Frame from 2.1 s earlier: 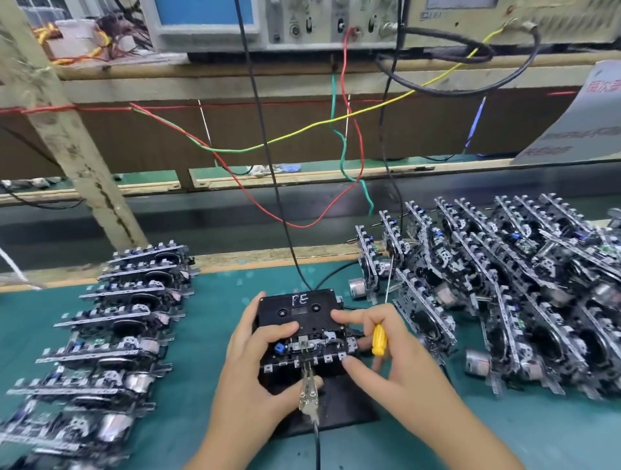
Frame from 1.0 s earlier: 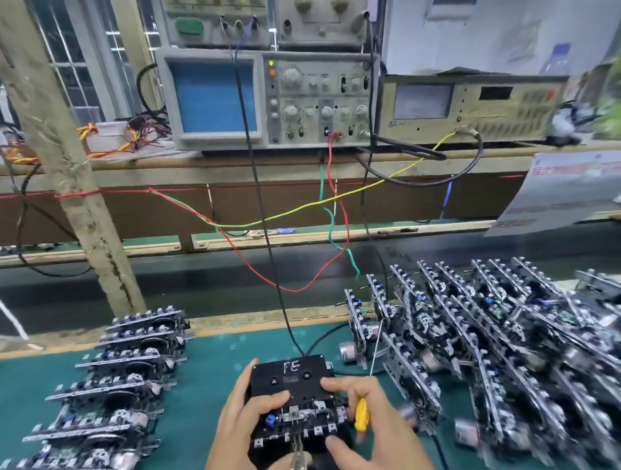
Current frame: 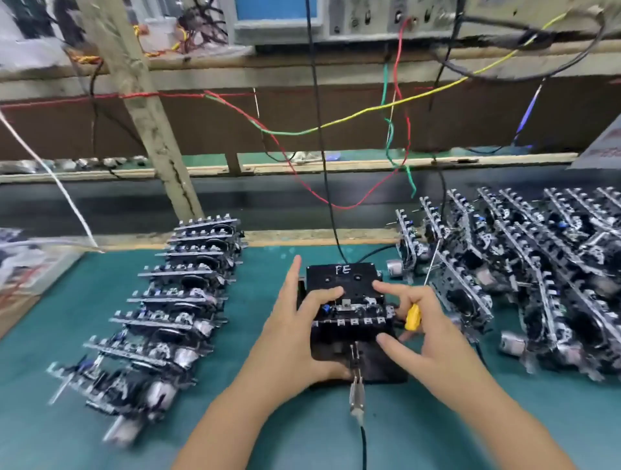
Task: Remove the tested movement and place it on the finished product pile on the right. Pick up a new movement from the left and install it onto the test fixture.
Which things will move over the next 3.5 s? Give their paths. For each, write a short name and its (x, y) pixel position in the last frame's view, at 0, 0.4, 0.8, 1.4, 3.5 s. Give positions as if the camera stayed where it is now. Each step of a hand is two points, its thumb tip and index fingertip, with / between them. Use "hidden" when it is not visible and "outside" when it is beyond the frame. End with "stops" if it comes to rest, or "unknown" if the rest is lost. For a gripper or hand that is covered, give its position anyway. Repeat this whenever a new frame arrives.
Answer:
yellow-handled screwdriver: (415, 312) (412, 312) (396, 275) (396, 272) hidden
left hand: (357, 374)/(347, 292) (320, 336)/(307, 264) (313, 336)/(306, 249) (314, 334)/(312, 258) unknown
right hand: (377, 339)/(383, 305) (376, 344)/(385, 304) (376, 335)/(384, 284) (382, 335)/(387, 282) unknown

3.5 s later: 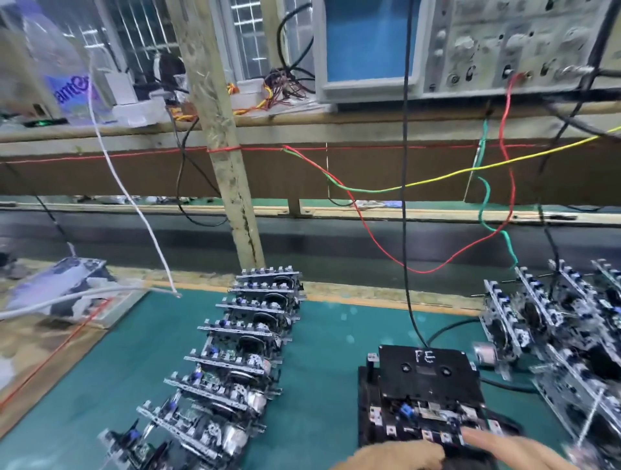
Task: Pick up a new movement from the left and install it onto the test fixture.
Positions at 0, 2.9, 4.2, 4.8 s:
yellow-handled screwdriver: hidden (523, 442) (597, 377) (497, 358)
metal test probe with black cable: hidden (446, 457) outside outside

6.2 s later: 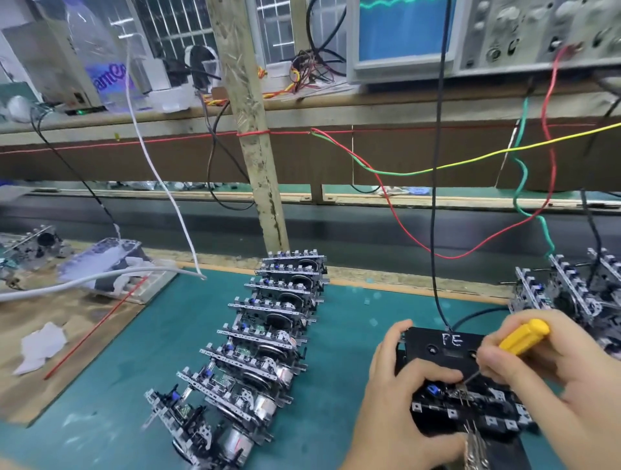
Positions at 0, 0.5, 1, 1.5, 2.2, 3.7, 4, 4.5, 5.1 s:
yellow-handled screwdriver: (517, 342) (500, 344) (509, 338) (513, 338) (498, 335) (470, 326) (512, 347) (533, 397) (538, 404)
black cassette marked FE: (451, 355) (451, 355) (450, 354) (450, 354) (447, 353) (434, 351) (422, 348) (460, 356) (458, 358)
metal cassette deck movement: (466, 401) (466, 401) (465, 401) (465, 400) (461, 401) (455, 402) (435, 398) (462, 403) (459, 402)
metal test probe with black cable: (475, 450) (476, 452) (476, 450) (475, 450) (475, 453) (485, 462) (469, 449) (484, 465) (472, 458)
left hand: (473, 433)/(465, 379) (475, 433)/(468, 381) (474, 436)/(470, 384) (475, 433)/(468, 381) (463, 431)/(464, 381) (485, 449)/(468, 390) (465, 437)/(451, 382) (480, 462)/(462, 384) (457, 441)/(467, 390)
right hand: (502, 360)/(494, 329) (460, 346)/(453, 315) (499, 349)/(496, 318) (502, 344)/(498, 306) (457, 336)/(467, 309) (456, 331)/(450, 318) (483, 340)/(488, 346) (508, 403)/(498, 363) (495, 434)/(501, 373)

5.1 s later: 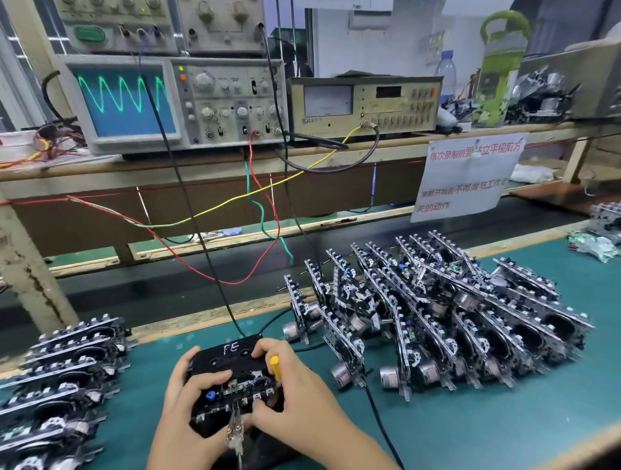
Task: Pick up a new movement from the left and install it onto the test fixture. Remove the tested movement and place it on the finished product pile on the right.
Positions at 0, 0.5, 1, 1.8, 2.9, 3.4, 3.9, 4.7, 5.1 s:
yellow-handled screwdriver: (276, 366) (277, 367) (281, 366) (287, 367) (330, 342) (324, 360) (330, 347) (353, 341) (349, 366)
metal cassette deck movement: (234, 394) (235, 394) (236, 394) (236, 394) (212, 361) (216, 386) (216, 393) (208, 348) (250, 380)
metal test probe with black cable: (236, 432) (235, 431) (235, 429) (234, 429) outside stops
left hand: (251, 429)/(241, 382) (267, 441)/(240, 382) (260, 435)/(239, 378) (254, 429)/(238, 378) (200, 327)/(239, 329) (215, 368)/(230, 326) (208, 369)/(236, 343) (226, 363)/(206, 299) (274, 394)/(260, 318)
right hand: (252, 403)/(251, 356) (252, 404)/(254, 359) (255, 401)/(257, 355) (260, 384)/(260, 360) (334, 343)/(325, 340) (323, 347)/(321, 367) (333, 338)/(328, 349) (350, 333)/(350, 336) (342, 343)/(337, 360)

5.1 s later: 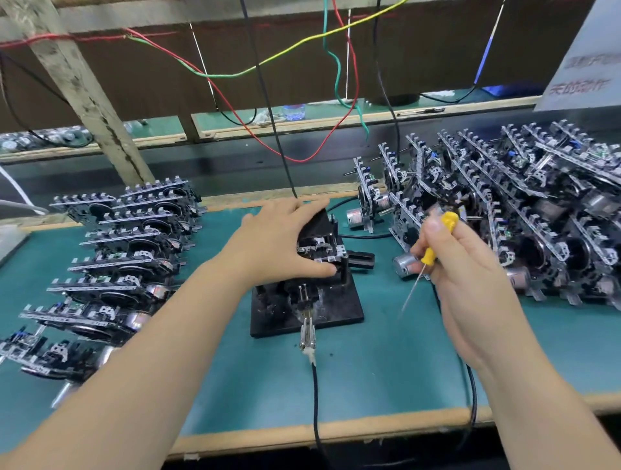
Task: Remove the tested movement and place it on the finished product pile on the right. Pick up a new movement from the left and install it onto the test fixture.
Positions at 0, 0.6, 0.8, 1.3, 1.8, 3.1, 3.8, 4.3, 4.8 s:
yellow-handled screwdriver: (434, 246) (347, 250) (346, 256) (346, 254) (347, 256) stops
metal cassette deck movement: (312, 252) (299, 254) stops
metal test probe with black cable: (308, 334) (308, 334) (308, 334) (300, 286) stops
left hand: (336, 268)/(327, 195) (281, 249)/(287, 220) (294, 302)/(288, 240) (314, 287)/(288, 244) (318, 289)/(291, 244) (317, 291)/(293, 245) (316, 291)/(292, 243) (322, 293)/(292, 244) (318, 292)/(295, 248)
right hand: (429, 220)/(418, 239) (332, 256)/(320, 246) (328, 268)/(323, 262) (326, 277)/(326, 256) (316, 280)/(320, 233) (323, 263)/(326, 256) stops

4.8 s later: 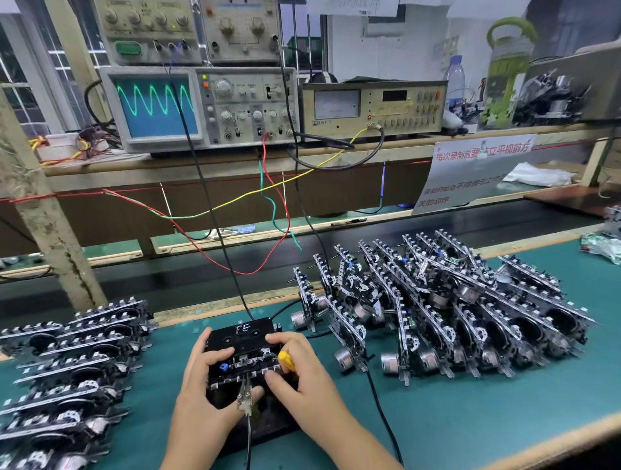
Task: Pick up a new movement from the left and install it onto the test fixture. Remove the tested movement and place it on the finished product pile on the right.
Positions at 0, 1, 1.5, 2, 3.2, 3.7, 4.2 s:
yellow-handled screwdriver: (286, 361) (286, 361) (286, 361) (287, 360) (284, 350) (256, 335) (414, 194)
black cassette marked FE: (243, 338) (242, 338) (242, 337) (243, 337) (223, 317) (182, 387) (231, 342)
metal cassette deck movement: (245, 367) (245, 367) (245, 367) (245, 366) (245, 362) (232, 348) (373, 223)
metal test probe with black cable: (244, 396) (245, 396) (245, 395) (245, 396) (254, 444) (254, 444) hidden
left hand: (266, 398)/(242, 357) (271, 399)/(240, 353) (267, 399)/(240, 352) (265, 399)/(238, 350) (210, 309)/(204, 293) (204, 393)/(197, 372) (374, 204)/(374, 200)
right hand: (266, 370)/(266, 366) (266, 370)/(279, 372) (268, 369)/(274, 363) (266, 371)/(279, 371) (263, 378)/(283, 362) (253, 351)/(260, 340) (375, 228)/(397, 215)

